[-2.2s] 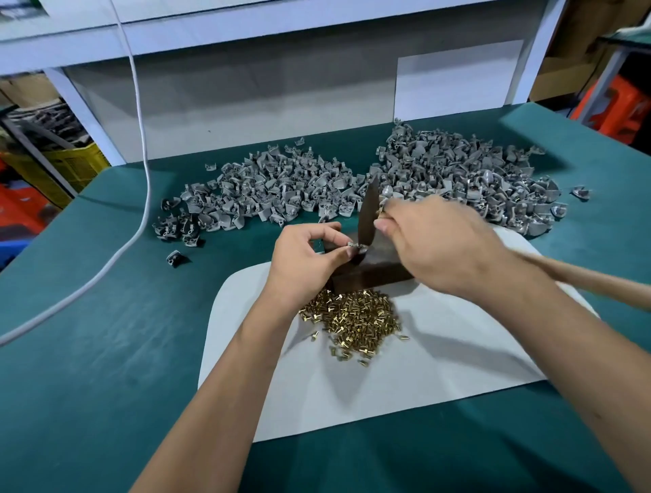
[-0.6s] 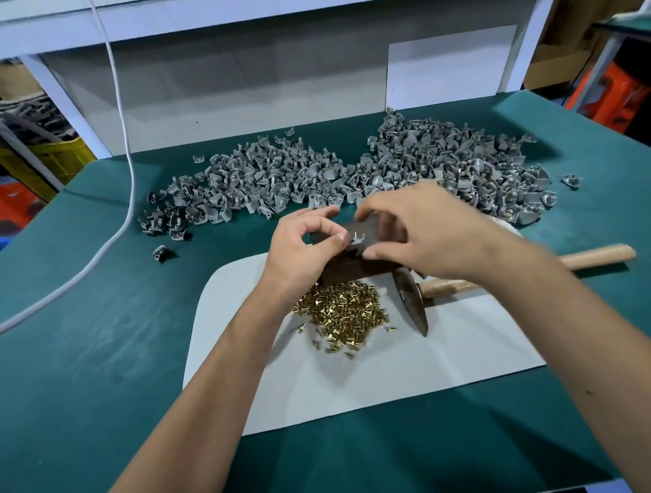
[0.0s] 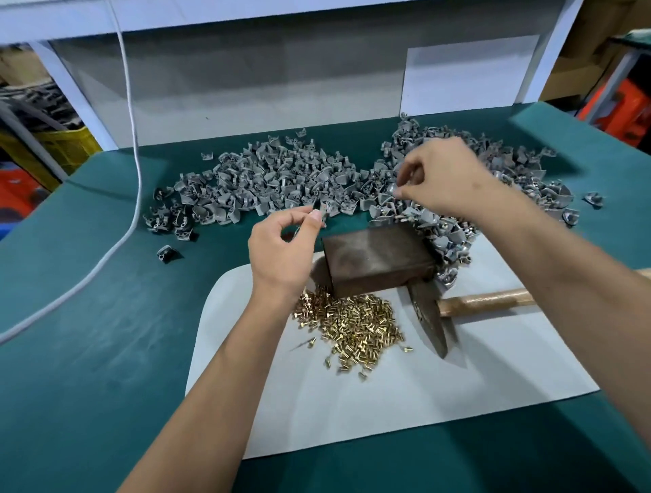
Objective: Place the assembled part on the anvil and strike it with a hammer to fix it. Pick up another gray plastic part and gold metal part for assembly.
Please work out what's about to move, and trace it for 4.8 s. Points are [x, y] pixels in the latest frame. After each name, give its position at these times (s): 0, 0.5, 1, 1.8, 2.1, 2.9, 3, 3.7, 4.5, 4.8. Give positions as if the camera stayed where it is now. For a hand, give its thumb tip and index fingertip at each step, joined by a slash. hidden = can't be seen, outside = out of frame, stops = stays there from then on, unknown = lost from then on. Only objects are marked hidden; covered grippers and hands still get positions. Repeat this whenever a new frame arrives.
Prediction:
left hand: [313, 213]/[322, 225] [360, 201]/[362, 195] [331, 208]/[331, 207] [353, 217]/[355, 197] [355, 217]/[357, 203] [354, 211]/[353, 206] [348, 213]/[349, 211] [332, 197]/[337, 195] [375, 191]/[362, 185] [325, 184]/[329, 186]
right hand: [390, 195]/[395, 187] [374, 215]/[380, 200] [427, 196]/[418, 193] [391, 211]/[380, 187] [397, 217]/[378, 194] [373, 226]/[377, 216] [379, 223]/[381, 216] [389, 191]/[381, 177] [418, 171]/[411, 166] [372, 177]/[374, 158]

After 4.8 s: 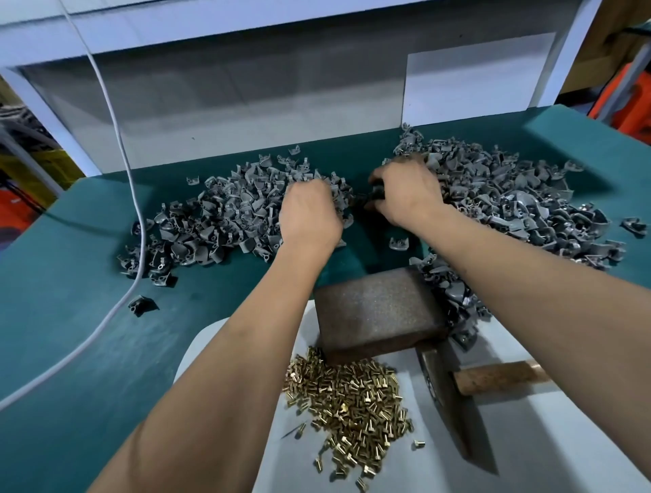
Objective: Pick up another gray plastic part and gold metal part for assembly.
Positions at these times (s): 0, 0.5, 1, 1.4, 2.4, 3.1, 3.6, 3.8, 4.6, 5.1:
small gray plastic part: hidden hidden [281, 226] [268, 232] [261, 250] [274, 250] [360, 279] [363, 280] hidden hidden
small gold metal rivet: hidden hidden hidden hidden hidden hidden [367, 278] [370, 282] [395, 262] [379, 277]
left hand: [318, 215]/[322, 219] [319, 192]/[329, 185] [281, 227]/[286, 227] [267, 238]/[265, 237] [260, 260]/[262, 244] [277, 262]/[276, 243] [354, 295]/[354, 266] [356, 297]/[356, 271] [324, 208]/[324, 192] [314, 264]/[312, 264]
right hand: [372, 203]/[374, 181] [398, 211]/[395, 204] [375, 211]/[358, 202] [346, 211]/[337, 211] [290, 363]/[281, 379] [277, 417]/[276, 417] [377, 280]/[365, 267] [378, 280]/[379, 265] [406, 263]/[401, 250] [388, 275]/[383, 261]

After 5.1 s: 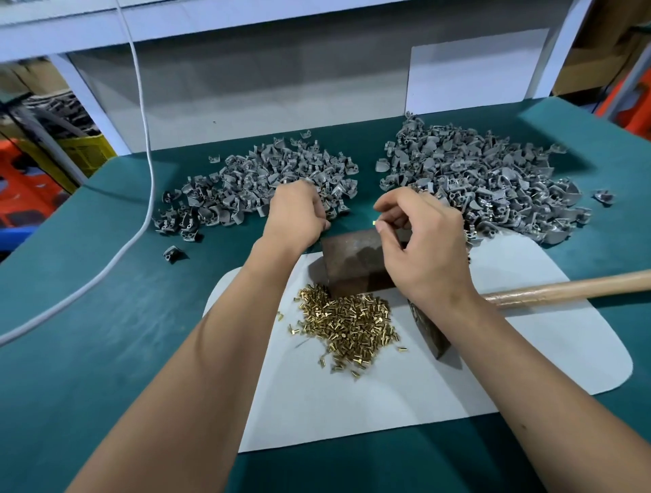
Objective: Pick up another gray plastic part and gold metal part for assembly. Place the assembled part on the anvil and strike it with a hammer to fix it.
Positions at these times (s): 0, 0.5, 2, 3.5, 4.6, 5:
hammer with wooden handle: [428, 323] [428, 323] [428, 323] [428, 323] [429, 247] [416, 160]
small gray plastic part: hidden [351, 217] [365, 229] [366, 226] [377, 249] [377, 249]
left hand: [322, 226]/[320, 225] [348, 225]/[352, 212] [368, 244]/[362, 221] [369, 248]/[364, 225] [367, 256]/[365, 253] [365, 256]/[363, 252]
right hand: [383, 222]/[378, 209] [376, 224]/[380, 202] [377, 226]/[383, 217] [377, 229]/[375, 229] [449, 256]/[449, 266] [422, 174]/[423, 194]

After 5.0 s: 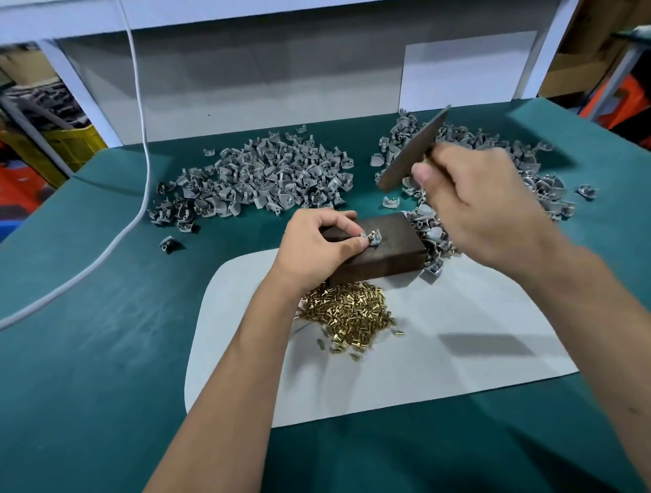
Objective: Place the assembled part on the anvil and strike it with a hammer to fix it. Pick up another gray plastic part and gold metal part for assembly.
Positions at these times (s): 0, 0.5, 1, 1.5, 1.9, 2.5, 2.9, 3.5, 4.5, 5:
hammer with wooden handle: [414, 149] [379, 202] [397, 160] [381, 197] [398, 155] [420, 289] [414, 301] stops
small gray plastic part: [374, 238] [373, 240] [373, 237] [374, 238] [372, 236] [369, 235] [370, 237] [404, 199] hidden hidden
small gray plastic part: hidden hidden hidden hidden hidden hidden hidden hidden [250, 208] [304, 188]
left hand: [362, 245]/[361, 241] [362, 245]/[359, 238] [364, 245]/[363, 238] [364, 245]/[362, 238] [364, 244]/[363, 238] [358, 240]/[362, 239] [358, 239]/[364, 238] [291, 216]/[295, 208] [251, 212]/[249, 207] [305, 196]/[302, 185]
right hand: [419, 163]/[420, 182] [382, 212]/[395, 222] [399, 176]/[403, 194] [386, 196]/[400, 210] [396, 169]/[408, 185] [428, 297]/[429, 293] [419, 276]/[431, 274] [399, 208]/[404, 195] [297, 281]/[284, 292] [340, 235]/[341, 228]

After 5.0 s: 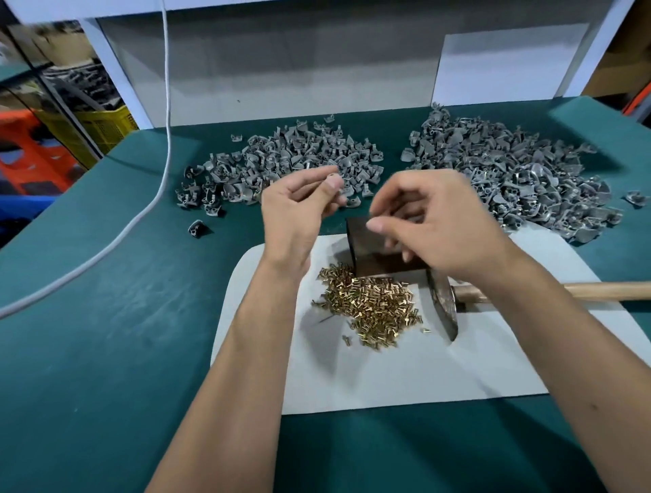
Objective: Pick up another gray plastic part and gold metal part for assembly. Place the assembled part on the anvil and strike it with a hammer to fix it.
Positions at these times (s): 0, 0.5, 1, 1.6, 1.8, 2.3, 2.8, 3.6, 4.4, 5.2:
hammer with wooden handle: [444, 299] [444, 299] [444, 299] [444, 299] [444, 299] [444, 299] [444, 299] [447, 298] [419, 196] [425, 174]
small gray plastic part: [337, 178] [400, 210] [405, 216] [401, 208] [399, 208] [402, 207] [403, 216] [401, 231] stops
small gold metal rivet: hidden [406, 210] [405, 211] [404, 212] [403, 210] [407, 210] [407, 217] [398, 230] hidden hidden
left hand: [337, 186]/[334, 174] [395, 224]/[394, 209] [396, 226]/[401, 215] [395, 220]/[396, 196] [396, 222]/[399, 204] [401, 230]/[400, 197] [402, 239]/[403, 208] [392, 236]/[394, 229] stops
right hand: [373, 227]/[375, 220] [411, 213]/[425, 191] [413, 216]/[428, 195] [410, 213]/[413, 200] [412, 208]/[409, 202] [415, 209]/[411, 207] [416, 216]/[411, 215] [461, 310]/[461, 291] [421, 194]/[426, 203] [429, 172]/[442, 181]

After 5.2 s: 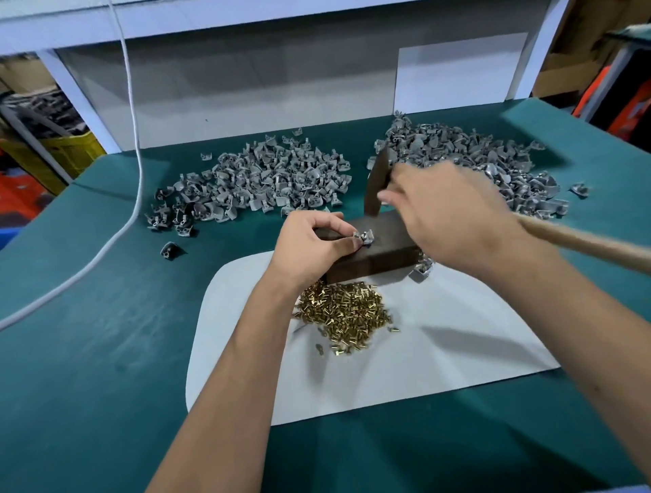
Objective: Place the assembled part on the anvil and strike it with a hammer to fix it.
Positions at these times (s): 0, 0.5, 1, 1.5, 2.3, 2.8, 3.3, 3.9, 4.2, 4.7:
hammer with wooden handle: [377, 183] [372, 201] [391, 154] [406, 226] [412, 308] [412, 308] [412, 308] [411, 307] [415, 285] [373, 207]
small gray plastic part: [366, 238] [365, 239] [366, 236] [361, 234] [364, 232] [353, 235] [351, 235] [356, 239] [361, 240] [362, 237]
left hand: [359, 245]/[358, 240] [358, 245]/[356, 238] [359, 245]/[358, 239] [352, 239]/[356, 235] [353, 233]/[360, 232] [348, 224]/[353, 240] [351, 226]/[361, 243] [354, 227]/[355, 230] [352, 235]/[358, 226] [351, 234]/[357, 227]
right hand: [384, 181]/[397, 188] [375, 208]/[388, 216] [390, 165]/[400, 172] [411, 238]/[422, 238] [358, 244]/[357, 228] [350, 243]/[371, 240] [347, 243]/[372, 242] [424, 309]/[424, 289] [429, 287]/[429, 285] [382, 204]/[387, 209]

